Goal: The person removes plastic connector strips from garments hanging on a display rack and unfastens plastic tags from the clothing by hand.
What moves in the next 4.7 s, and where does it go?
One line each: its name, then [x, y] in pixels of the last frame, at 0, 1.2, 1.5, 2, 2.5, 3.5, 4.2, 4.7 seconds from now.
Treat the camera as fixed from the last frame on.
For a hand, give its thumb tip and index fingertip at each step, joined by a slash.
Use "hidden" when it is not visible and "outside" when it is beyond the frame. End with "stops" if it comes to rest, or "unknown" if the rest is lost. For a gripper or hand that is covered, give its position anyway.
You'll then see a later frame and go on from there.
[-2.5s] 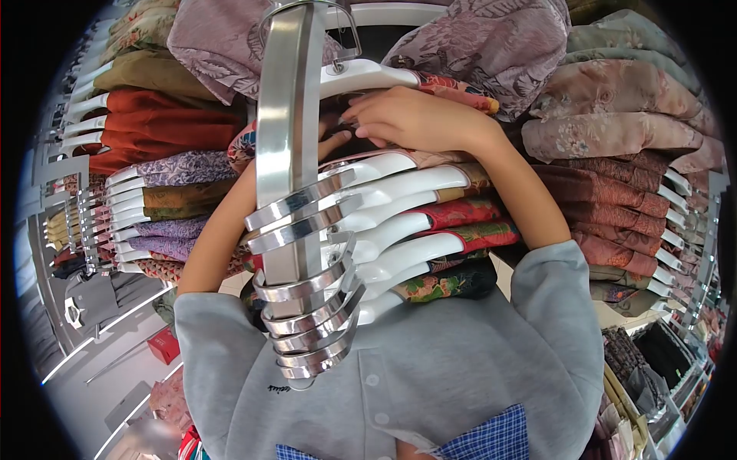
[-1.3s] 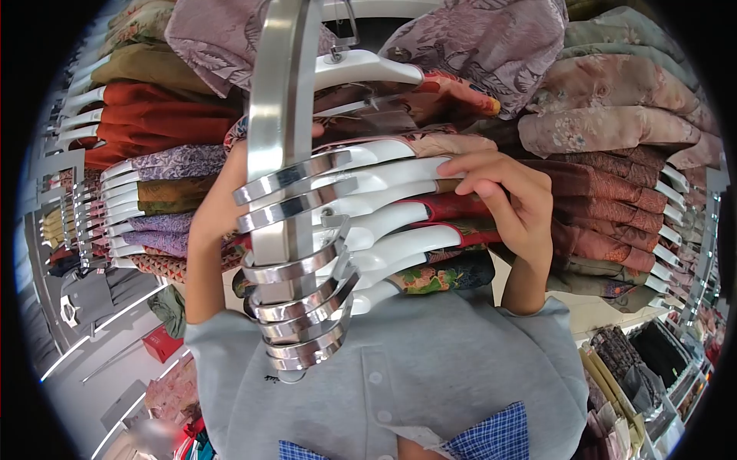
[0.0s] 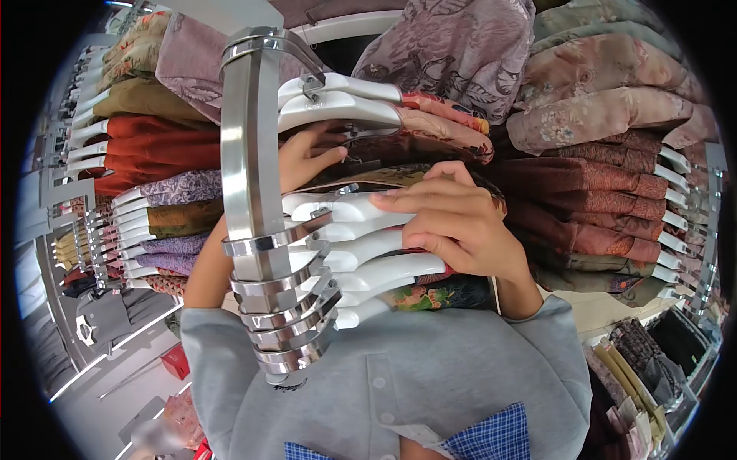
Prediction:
brown and gold patterned garment on white hanger: [405, 198] [403, 194] [402, 195] [402, 195] [403, 194] [420, 193] stops
clear plastic tag: [366, 133] [341, 144] [343, 148] [340, 150] [331, 140] [338, 145] [342, 142] [335, 144]
left hand: [340, 147]/[342, 128] [336, 139]/[348, 146] [338, 141]/[350, 148] [339, 143]/[348, 142] [328, 137]/[336, 148] [332, 160]/[334, 151] [332, 154]/[340, 147] [328, 150]/[331, 145]
right hand: [410, 243]/[419, 237] [415, 223]/[420, 222] [415, 220]/[419, 220] [415, 221]/[422, 219] [416, 218]/[424, 221] [347, 115]/[338, 131] [352, 117]/[342, 122] [349, 117]/[337, 131]

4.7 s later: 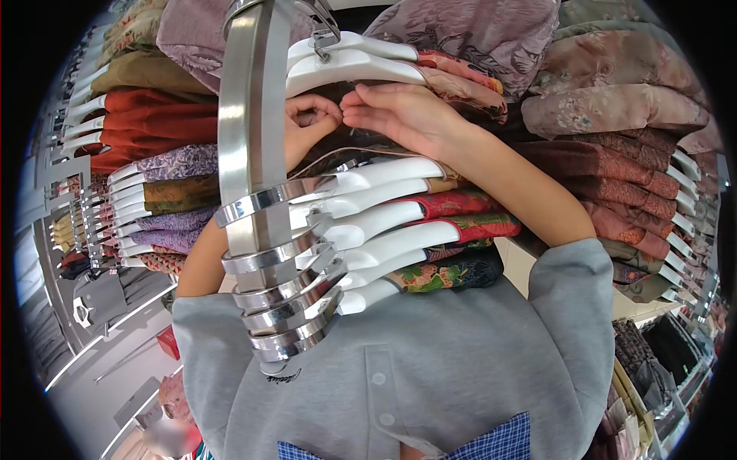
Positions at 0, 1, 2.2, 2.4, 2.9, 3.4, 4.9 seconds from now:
clear plastic tag: [343, 113] [362, 108] [368, 111] [363, 108] stops
left hand: [336, 120]/[339, 114] [355, 120]/[357, 108] [362, 127]/[367, 119] [357, 121]/[358, 118] [357, 118]/[358, 120] [357, 120]/[358, 112] [351, 118]/[360, 111]
right hand: [360, 84]/[346, 100] [379, 75]/[364, 78] [374, 83]/[363, 84] [376, 78]/[362, 79] [377, 77]/[364, 77] [378, 77]/[364, 78] [375, 80]/[361, 85]

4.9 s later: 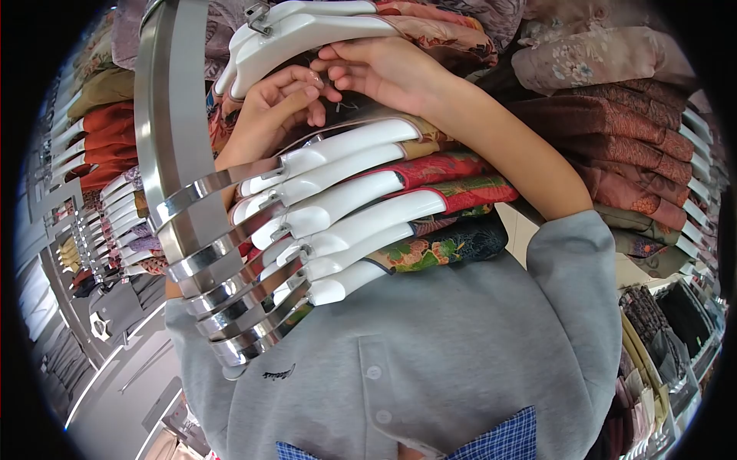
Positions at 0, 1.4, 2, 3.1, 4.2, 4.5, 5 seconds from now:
clear plastic tag: [319, 77] [313, 69] [315, 65] [305, 71] [311, 53] [311, 57] [305, 68]

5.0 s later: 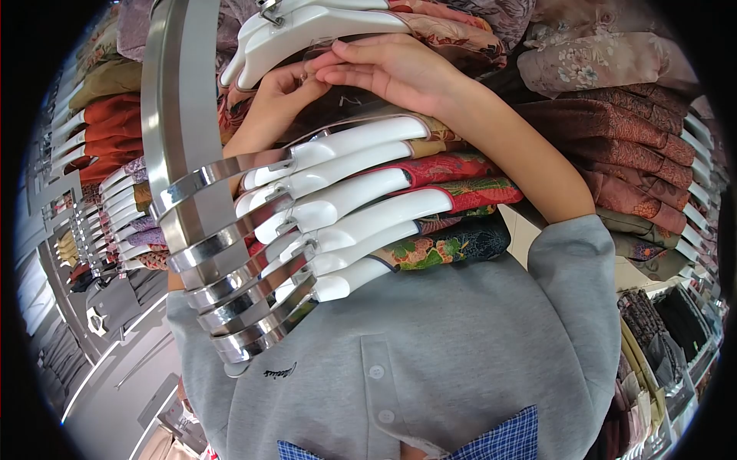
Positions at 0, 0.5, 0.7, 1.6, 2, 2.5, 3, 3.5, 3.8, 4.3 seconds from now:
clear plastic tag: [313, 62] [315, 60] [316, 61] [319, 56] [322, 57] [312, 51] [303, 61] [300, 61] [296, 62] [282, 72]
left hand: [327, 81]/[339, 71] [337, 87]/[325, 88] [337, 92]/[298, 101] [337, 87]/[338, 102] [328, 101]/[331, 86] [313, 68]/[313, 70] [308, 67]/[318, 83] [321, 72]/[320, 93] [320, 70]/[322, 93] [316, 77]/[320, 78]
right hand: [338, 41]/[320, 58] [342, 41]/[323, 58] [345, 39]/[325, 56] [344, 37]/[323, 50] [350, 35]/[330, 42] [330, 66]/[322, 83] [330, 80]/[328, 92] [333, 82]/[332, 92] [335, 82]/[334, 92] [337, 70]/[334, 82]

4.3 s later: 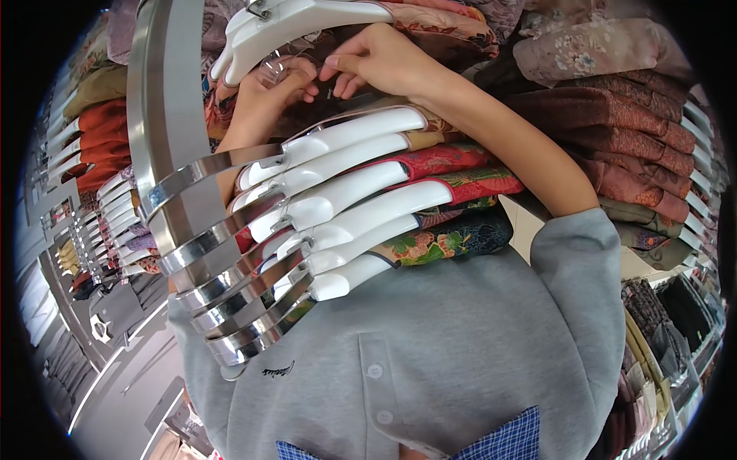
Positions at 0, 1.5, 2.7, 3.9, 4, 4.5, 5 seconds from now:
brown and gold patterned garment on white hanger: [416, 117] [416, 117] [416, 117] [416, 117] [416, 117] [416, 117] [357, 127]
clear plastic tag: [274, 69] [270, 82] [269, 84] [309, 56] [309, 56] hidden hidden
left hand: [308, 72]/[312, 73] [297, 71]/[309, 73] [300, 68]/[308, 71] [295, 79]/[297, 58] [300, 84]/[302, 66] [306, 81]/[295, 91] [254, 165]/[274, 132]
right hand: [329, 64]/[327, 76] [329, 64]/[327, 75] [329, 69]/[324, 78] [332, 97]/[342, 107] [331, 97]/[341, 107] [327, 94]/[332, 105] [331, 91]/[320, 86]

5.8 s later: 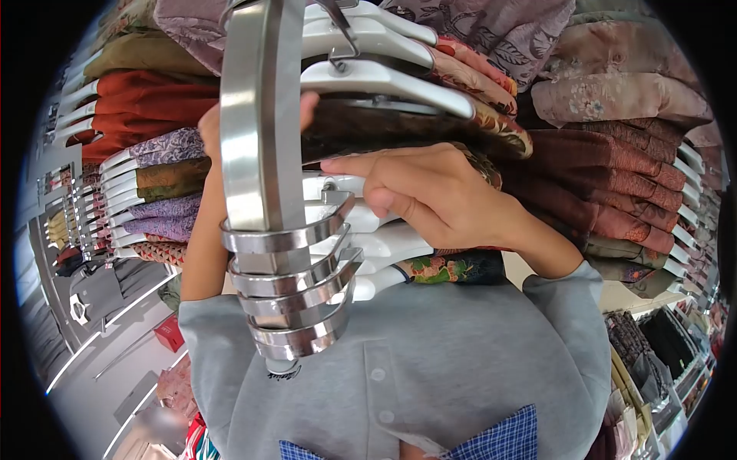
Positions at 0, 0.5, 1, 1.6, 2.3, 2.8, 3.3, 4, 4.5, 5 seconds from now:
brown and gold patterned garment on white hanger: [455, 108] [465, 85] stops
clear plastic tag: hidden [378, 106] [352, 98] [357, 108] [353, 108] [356, 107] [364, 107] [354, 106] [351, 101] [346, 104]
left hand: [305, 101]/[296, 93] [362, 126]/[369, 97] [358, 95]/[362, 91] [361, 127]/[363, 123] [358, 140]/[351, 131] [361, 131]/[359, 125] [352, 127]/[364, 121] [361, 129]/[354, 114] [355, 119]/[357, 122] [353, 115]/[355, 114]
right hand: [374, 200]/[350, 177] [427, 114]/[434, 129] [437, 167]/[455, 179] [419, 110]/[405, 133] unknown

